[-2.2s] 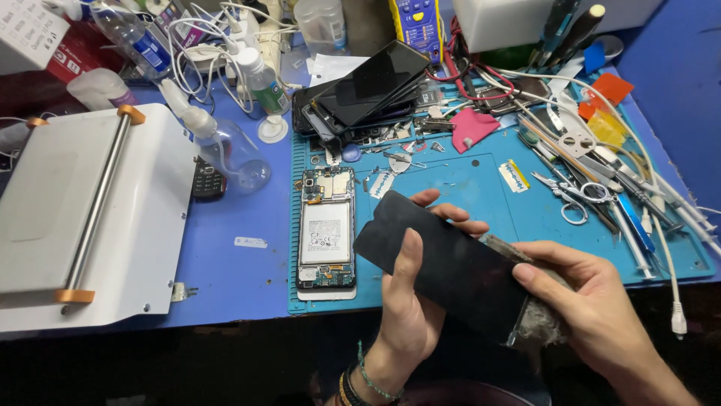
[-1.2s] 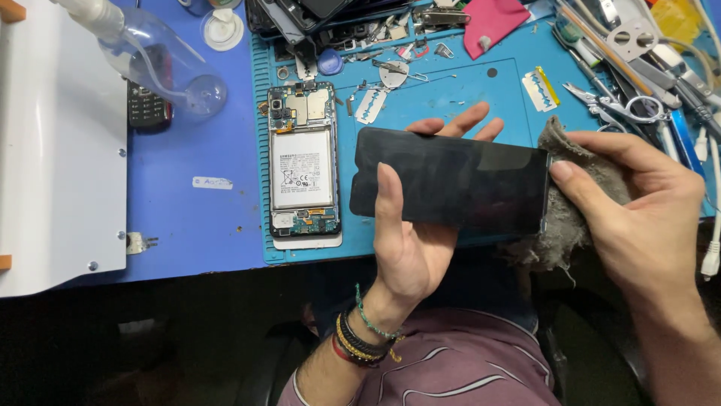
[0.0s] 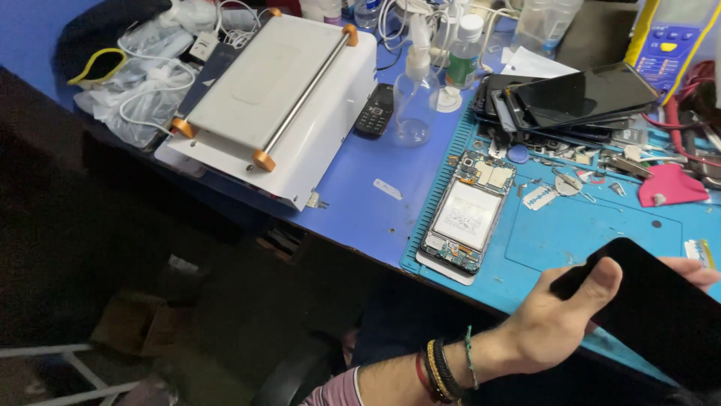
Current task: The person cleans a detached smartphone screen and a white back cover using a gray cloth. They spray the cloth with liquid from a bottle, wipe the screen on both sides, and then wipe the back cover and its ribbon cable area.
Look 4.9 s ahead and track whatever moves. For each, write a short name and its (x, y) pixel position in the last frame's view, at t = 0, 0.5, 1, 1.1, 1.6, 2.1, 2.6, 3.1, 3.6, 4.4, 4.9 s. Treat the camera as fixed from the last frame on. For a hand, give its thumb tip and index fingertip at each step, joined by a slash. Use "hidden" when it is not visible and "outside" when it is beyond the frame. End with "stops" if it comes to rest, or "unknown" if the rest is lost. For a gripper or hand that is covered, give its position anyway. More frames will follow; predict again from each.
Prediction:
black detached smartphone screen: (659, 316) (672, 314) (634, 310) (625, 294) stops
frayed gray cloth: hidden outside outside outside (720, 393) outside (643, 386) (640, 391) (615, 371) (652, 397) (650, 388)
left hand: (608, 265)/(623, 318) (600, 282)/(633, 251) (587, 302)/(594, 222) (594, 307)/(604, 229) outside (635, 401)/(633, 386) (589, 399)/(601, 352) (578, 404)/(583, 360) (561, 352)/(575, 305) (576, 319)/(588, 294) (616, 355)/(635, 310)

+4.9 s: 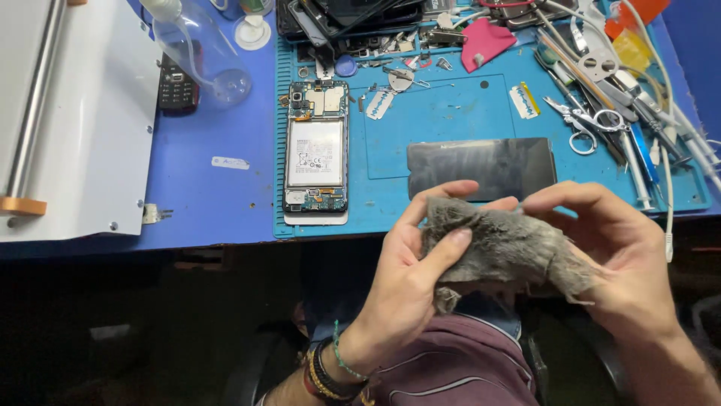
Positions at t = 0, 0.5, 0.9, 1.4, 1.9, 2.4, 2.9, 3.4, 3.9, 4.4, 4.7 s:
frayed gray cloth: (505, 248) (476, 248) (440, 236) (469, 220) (448, 267) (369, 268) (209, 277) (179, 275) (180, 271) (187, 268) (188, 268)
clear spray bottle: (197, 47) (197, 47) (197, 47) (197, 47) (197, 47) (197, 47) (207, 50) (358, 269) stops
left hand: (467, 237)/(474, 185) (433, 259)/(448, 174) (580, 355)/(503, 211) (461, 254)/(447, 195) (437, 277)/(444, 239) (361, 269)/(348, 249) (181, 288)/(195, 250) (133, 290)/(170, 238) (130, 286)/(166, 245) (141, 283)/(176, 248) (142, 281)/(177, 248)
right hand: (538, 254)/(536, 207) (500, 258)/(483, 228) (563, 235)/(477, 228) (501, 241)/(492, 190) (481, 245)/(471, 237) (269, 106)/outside outside (286, 289)/(290, 280) (296, 303)/(295, 279) (294, 286)/(273, 238) (292, 286)/(271, 236)

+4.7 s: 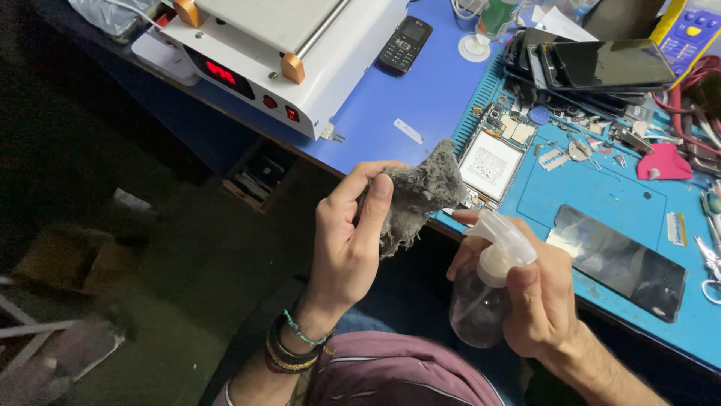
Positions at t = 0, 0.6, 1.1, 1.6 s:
frayed gray cloth: (419, 195) (422, 197) (420, 197) (398, 203)
clear spray bottle: (484, 291) (486, 291) (497, 281) (479, 29)
left hand: (388, 181)/(413, 175) (390, 183)/(416, 177) (389, 184)/(413, 176) (366, 188)/(389, 178)
right hand: (523, 259)/(462, 214) (537, 268)/(474, 249) (553, 244)/(486, 196) outside

